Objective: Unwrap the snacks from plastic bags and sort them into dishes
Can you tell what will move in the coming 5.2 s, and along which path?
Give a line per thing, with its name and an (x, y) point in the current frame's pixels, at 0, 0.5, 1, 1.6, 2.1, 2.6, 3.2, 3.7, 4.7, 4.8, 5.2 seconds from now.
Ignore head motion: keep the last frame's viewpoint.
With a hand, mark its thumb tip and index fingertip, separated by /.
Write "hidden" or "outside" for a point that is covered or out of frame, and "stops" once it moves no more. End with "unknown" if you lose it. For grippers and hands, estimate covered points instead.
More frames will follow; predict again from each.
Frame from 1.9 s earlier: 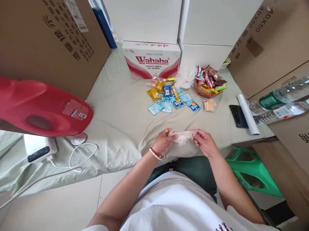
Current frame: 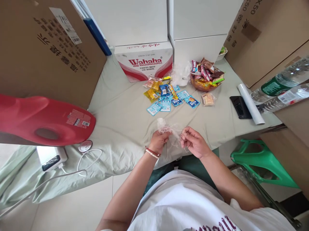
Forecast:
clear plastic wrap sheet: (170, 132) (173, 131) (181, 129) (182, 131) (184, 128) (188, 126) (187, 129) (190, 126) (177, 124) (179, 124) (181, 130)
left hand: (173, 130)/(168, 132) (148, 119)/(147, 123) (165, 134)/(166, 125) (159, 117)/(156, 111) (165, 134)/(168, 128) (186, 136)/(180, 125) (162, 141)/(173, 136) (174, 140)/(180, 131) (163, 126)/(162, 128) (165, 131)/(162, 128) (163, 145)/(163, 133)
right hand: (184, 132)/(185, 134) (196, 122)/(200, 121) (199, 115)/(199, 115) (181, 154)/(175, 144) (184, 153)/(177, 143) (183, 149)/(172, 141) (179, 149)/(171, 136) (178, 147)/(171, 136) (182, 148)/(174, 140) (185, 152)/(178, 143) (167, 95)/(170, 97)

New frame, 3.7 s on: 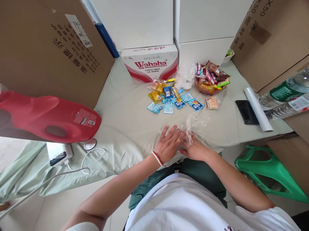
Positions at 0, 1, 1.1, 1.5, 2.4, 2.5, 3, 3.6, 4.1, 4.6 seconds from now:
clear plastic wrap sheet: (192, 130) (180, 127) (181, 127) (183, 133) (172, 142) (172, 142) (175, 138) (175, 137) (175, 127) (172, 127)
yellow snack packet: (161, 88) (161, 88) (161, 88) (161, 88) (171, 134) (171, 135) (183, 130) (176, 132) stops
left hand: (175, 143)/(182, 134) (165, 129)/(164, 130) (167, 134)/(164, 130) (164, 147)/(164, 135) (162, 147)/(167, 126) (163, 145)/(167, 126) (157, 140)/(160, 123) (158, 157)/(164, 142) (158, 129)/(155, 134) (161, 127)/(154, 121)
right hand: (180, 150)/(173, 139) (183, 152)/(176, 143) (187, 156)/(179, 147) (170, 98)/(173, 100) (176, 137)/(171, 132) (175, 139)/(169, 132) (186, 133)/(179, 126) (192, 151)/(186, 138) (193, 127)/(192, 129) (174, 119)/(173, 114)

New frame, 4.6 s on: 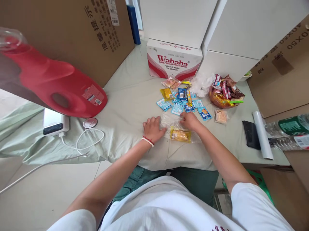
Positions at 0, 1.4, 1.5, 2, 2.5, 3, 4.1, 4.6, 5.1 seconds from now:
clear plastic wrap sheet: (176, 128) (177, 129) (173, 128) (192, 116) (208, 107) hidden (211, 106) stops
yellow snack packet: (180, 135) (177, 130) (173, 128) (192, 116) (208, 107) hidden (211, 106) stops
clear plastic wrap sheet: hidden hidden hidden hidden hidden (201, 85) (180, 135) (182, 136) (183, 141)
left hand: (166, 126)/(160, 118) (178, 141)/(182, 137) (174, 142)/(179, 138) (157, 152)/(165, 145) (157, 151)/(165, 145) (156, 151)/(163, 145) (174, 130)/(171, 129) (165, 121)/(163, 125) (176, 152)/(183, 151)
right hand: (180, 121)/(180, 116) (184, 128)/(183, 128) (178, 127)/(177, 127) (198, 119)/(196, 112) (212, 104)/(212, 100) (202, 84)/(203, 87) (191, 137)/(191, 139) (204, 140)/(204, 142) (194, 131)/(186, 133)

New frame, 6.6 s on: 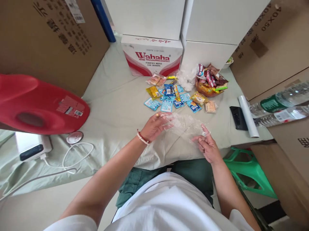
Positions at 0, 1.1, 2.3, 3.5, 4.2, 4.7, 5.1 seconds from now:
clear plastic wrap sheet: (186, 126) (179, 119) (171, 124) (165, 125) (167, 126) (179, 123) (185, 128)
left hand: (169, 118)/(164, 120) (174, 121)/(174, 125) (155, 112)/(152, 119) unknown
right hand: (197, 139)/(199, 125) (197, 108)/(189, 111) (185, 112)/(187, 121) (184, 119)/(184, 123) (186, 119)/(186, 124) (189, 126)/(192, 120) (205, 129)/(206, 129)

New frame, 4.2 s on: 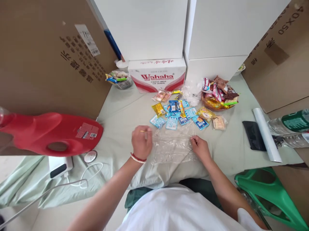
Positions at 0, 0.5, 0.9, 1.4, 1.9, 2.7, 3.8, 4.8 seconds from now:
clear plastic wrap sheet: (171, 148) (184, 142) (191, 150) (186, 152) (176, 153) (180, 153) (185, 151) (182, 138)
yellow snack packet: (159, 110) (159, 110) (159, 110) (159, 110) (156, 108) (182, 145) stops
left hand: (149, 130)/(150, 130) (173, 150)/(172, 137) (171, 152)/(172, 142) (170, 150)/(170, 136) (171, 153)/(169, 136) (157, 155)/(164, 146) (164, 168)/(168, 163) (162, 132)/(161, 136)
right hand: (191, 138)/(192, 144) (195, 148)/(199, 139) (213, 151)/(214, 150) (195, 136)/(192, 132) (159, 111)/(161, 105) (194, 161)/(189, 154) (202, 170)/(197, 165) (202, 138)/(204, 142)

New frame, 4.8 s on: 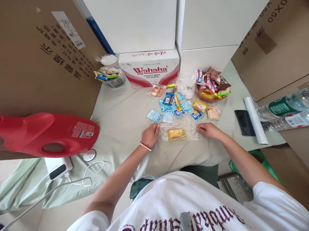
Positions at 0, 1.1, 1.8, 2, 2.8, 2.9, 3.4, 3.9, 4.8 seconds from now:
clear plastic wrap sheet: (179, 130) (172, 133) (179, 134) (170, 130) (204, 123) (203, 123) (205, 126) stops
yellow snack packet: (177, 134) (170, 135) (177, 135) (170, 132) (203, 123) (203, 123) (205, 126) stops
clear plastic wrap sheet: hidden hidden hidden hidden hidden hidden (181, 86) (193, 104) (182, 136)
left hand: (159, 125)/(159, 130) (157, 130)/(159, 130) (173, 139)/(177, 135) (171, 141)/(175, 138) (148, 153)/(152, 147) (149, 153)/(152, 145) (145, 158)/(147, 151) (160, 142)/(165, 146) (175, 136)/(170, 131)
right hand: (198, 128)/(199, 132) (177, 141)/(169, 139) (184, 133)/(183, 133) (174, 130)/(171, 129) (209, 121)/(206, 116) (210, 115)/(206, 111) (185, 90)/(184, 92) (204, 118)/(206, 121) (185, 133)/(186, 127)

